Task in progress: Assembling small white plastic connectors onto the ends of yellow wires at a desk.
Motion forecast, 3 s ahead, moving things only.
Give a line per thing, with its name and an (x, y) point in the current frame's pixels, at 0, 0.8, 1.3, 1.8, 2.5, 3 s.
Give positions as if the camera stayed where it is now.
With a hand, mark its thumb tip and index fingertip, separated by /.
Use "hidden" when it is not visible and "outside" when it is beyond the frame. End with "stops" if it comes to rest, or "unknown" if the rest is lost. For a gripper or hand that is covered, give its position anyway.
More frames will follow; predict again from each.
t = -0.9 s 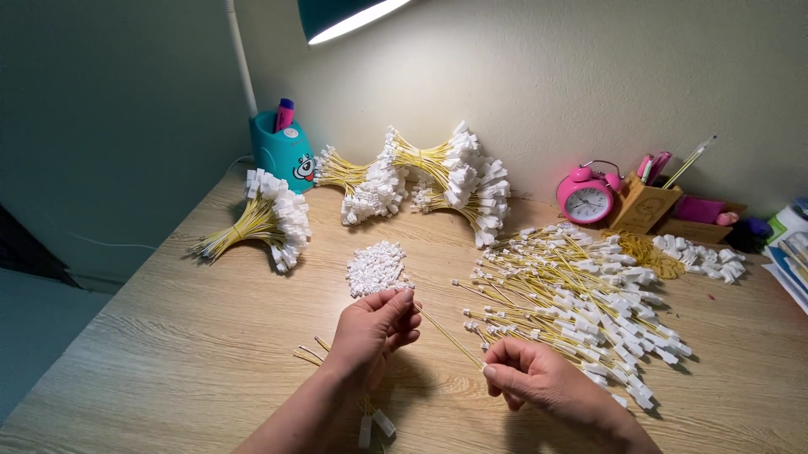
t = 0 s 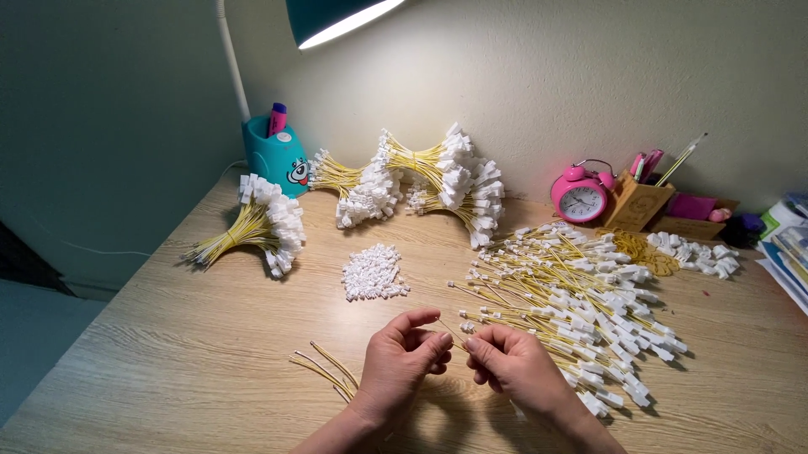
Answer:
yellow wire pair with white plug: (465, 349) (459, 359) (449, 361) (449, 361) (460, 354) (460, 359)
left hand: (448, 338)/(439, 316) (409, 292)/(407, 275) (407, 292)/(399, 289) (413, 288)/(412, 283) (441, 343)/(441, 326) (442, 345)/(442, 327)
right hand: (467, 343)/(470, 355) (458, 352)/(462, 363) (449, 355)/(454, 364) (448, 357)/(453, 362) (462, 351)/(461, 356) (462, 352)/(461, 358)

